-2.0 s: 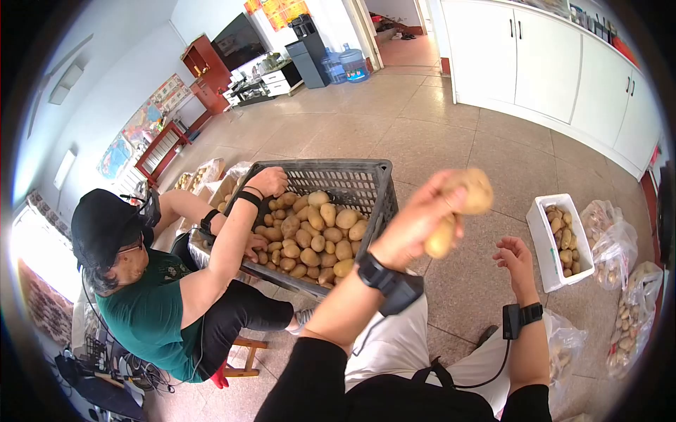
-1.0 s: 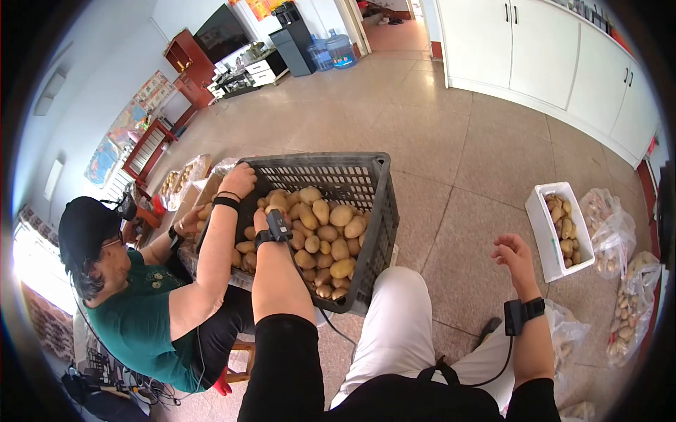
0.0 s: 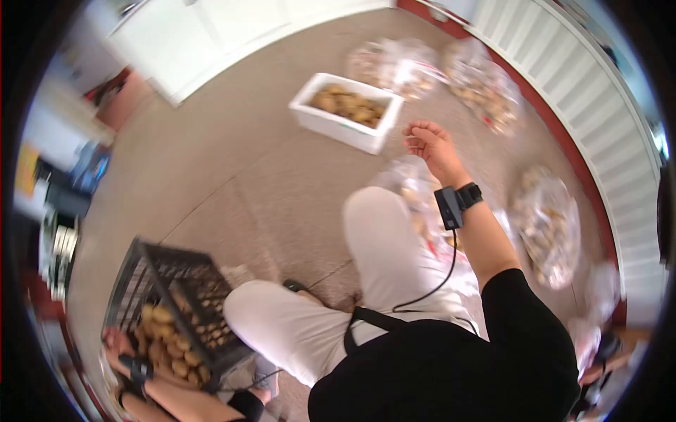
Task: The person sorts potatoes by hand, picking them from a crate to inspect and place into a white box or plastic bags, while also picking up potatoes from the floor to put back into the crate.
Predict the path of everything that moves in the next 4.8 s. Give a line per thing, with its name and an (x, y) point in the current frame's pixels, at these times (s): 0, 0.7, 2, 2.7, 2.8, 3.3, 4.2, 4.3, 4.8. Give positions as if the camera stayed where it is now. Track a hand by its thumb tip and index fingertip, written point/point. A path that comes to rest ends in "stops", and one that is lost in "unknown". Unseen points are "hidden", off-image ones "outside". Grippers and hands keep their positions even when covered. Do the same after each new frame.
large oval potato: hidden (423, 227) hidden hidden hidden (434, 227) (263, 212) (263, 236) (255, 246)
left hand: (100, 338)/(102, 334) (181, 280)/(177, 254) (314, 236)/(313, 233) (317, 231)/(316, 230) (316, 232)/(315, 230) (312, 233)/(313, 232) (249, 244)/(274, 225) (239, 248)/(269, 225) (243, 249)/(251, 231)
right hand: (418, 130)/(413, 126) (456, 250)/(460, 241) (418, 240)/(421, 237) (414, 237)/(415, 233) (408, 238)/(409, 236) (426, 237)/(435, 231) (278, 231)/(263, 187) (285, 243)/(257, 217) (287, 184)/(286, 185)

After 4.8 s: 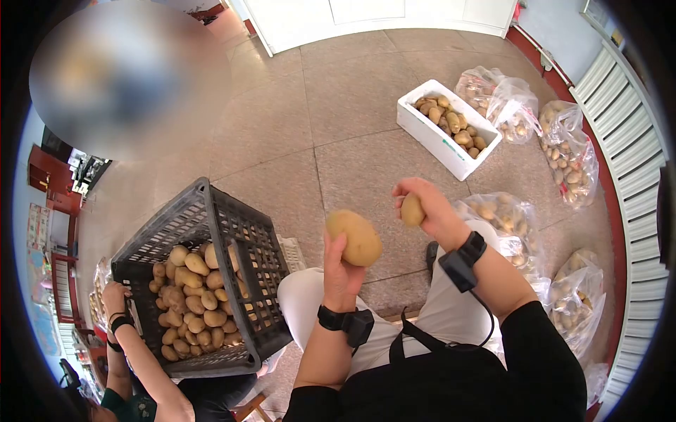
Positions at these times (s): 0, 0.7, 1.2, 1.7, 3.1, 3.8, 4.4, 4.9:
large oval potato: (354, 237) (352, 236) (335, 238) (322, 239) (146, 264) (164, 269) (168, 270) (165, 275)
small oval potato: (412, 210) (377, 207) (381, 212) (357, 251) hidden hidden hidden hidden
left hand: (337, 234)/(346, 217) (328, 235)/(348, 216) (303, 239)/(341, 218) (295, 242)/(327, 220) (126, 272)/(143, 249) (156, 277)/(168, 265) (169, 296)/(175, 272) (170, 321)/(171, 297)
right hand: (404, 185)/(398, 185) (387, 199)/(379, 198) (388, 188)/(384, 217) (376, 251)/(375, 249) (387, 220)/(384, 221) (397, 222)/(395, 222) stops

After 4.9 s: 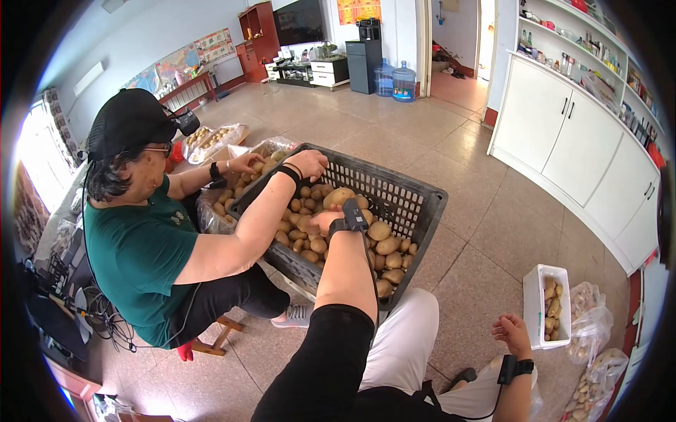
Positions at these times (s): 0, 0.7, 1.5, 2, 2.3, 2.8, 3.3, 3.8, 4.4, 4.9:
left hand: (309, 221)/(328, 214) (420, 170)/(421, 164) (458, 259)/(460, 244) (462, 260)/(461, 246) (463, 260)/(464, 244) (464, 259)/(465, 241) (462, 260)/(463, 243) (458, 256)/(465, 250) (465, 258)/(459, 253) (464, 259)/(460, 251)
right hand: (503, 318)/(501, 319) (500, 315)/(497, 316) (500, 319)/(499, 320) (543, 315)/(540, 317) (537, 315)/(534, 316) (539, 314)/(536, 315) (538, 314)/(535, 316) (536, 318)/(533, 320) (541, 317)/(538, 318) (533, 320)/(532, 321)

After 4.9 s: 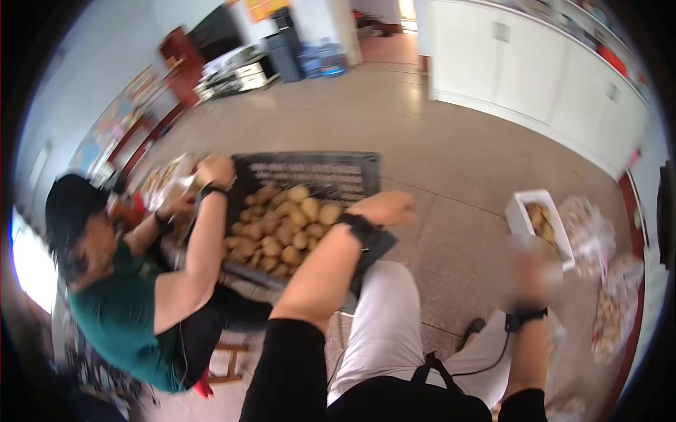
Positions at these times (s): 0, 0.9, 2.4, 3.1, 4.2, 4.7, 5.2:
small round potato: hidden hidden hidden hidden hidden (416, 200) (410, 177)
left hand: (412, 217)/(407, 210) (412, 217)/(411, 208) (442, 214)/(428, 213) (419, 213)/(412, 210) (431, 224)/(428, 221) (419, 212)/(422, 199) (416, 180)/(419, 170)
right hand: (521, 256)/(520, 257) (508, 367)/(505, 369) (499, 400)/(499, 400) (512, 389)/(503, 390) (418, 228)/(426, 208) (492, 237)/(496, 227) (519, 233)/(517, 232)

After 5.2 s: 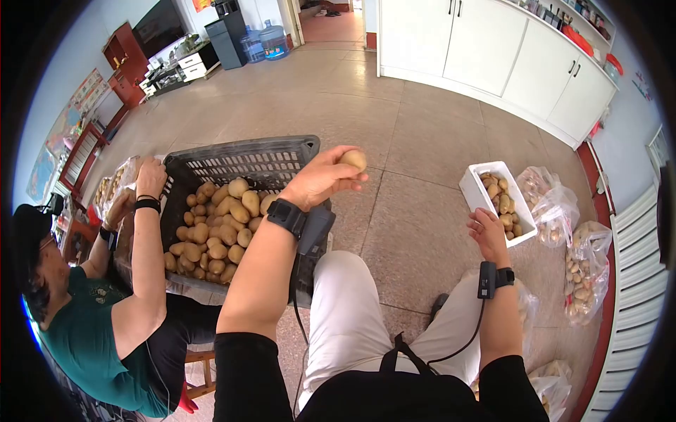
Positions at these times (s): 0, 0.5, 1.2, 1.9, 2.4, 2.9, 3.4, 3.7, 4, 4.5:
small round potato: (353, 161) (338, 151) (219, 167) hidden hidden hidden hidden hidden hidden hidden
left hand: (360, 166)/(363, 153) (327, 132)/(349, 159) (209, 161)/(223, 157) (274, 217)/(269, 213) (268, 201)/(262, 199) (276, 158)/(276, 156) (287, 157)/(285, 154) (297, 158)/(294, 155) (383, 182)/(378, 173) (382, 197)/(373, 192)
right hand: (479, 211)/(477, 210) (480, 210)/(476, 209) (480, 212)/(477, 211) (482, 212)/(479, 212) (483, 212)/(479, 212) (502, 214)/(496, 215) (528, 235)/(524, 235) (527, 238)/(523, 238) (462, 332)/(462, 333) (458, 352)/(457, 350)

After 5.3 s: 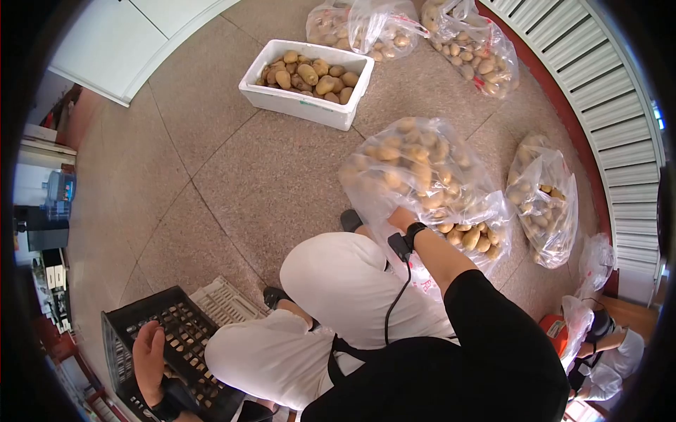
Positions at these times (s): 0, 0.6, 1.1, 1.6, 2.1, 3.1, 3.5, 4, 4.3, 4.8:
oblong yellow potato: hidden hidden (394, 221) (402, 220) (412, 219) (179, 310) (173, 326) (167, 324) (168, 320) (173, 321)
left hand: (160, 334)/(157, 325) (162, 333)/(160, 324) (165, 336)/(159, 324) (166, 334)/(160, 323) (166, 335)/(160, 323) (178, 346)/(151, 312) (174, 344)/(158, 325) (176, 347)/(155, 322) (172, 345)/(148, 317) (165, 338)/(157, 326)
right hand: (386, 217)/(389, 215) (386, 205)/(388, 203) (402, 232)/(405, 219) (383, 224)/(384, 218) (418, 209)/(407, 211) (165, 286)/(175, 313) (164, 293)/(178, 326) (169, 311)/(171, 312) (164, 289)/(178, 316) (171, 289)/(179, 316)

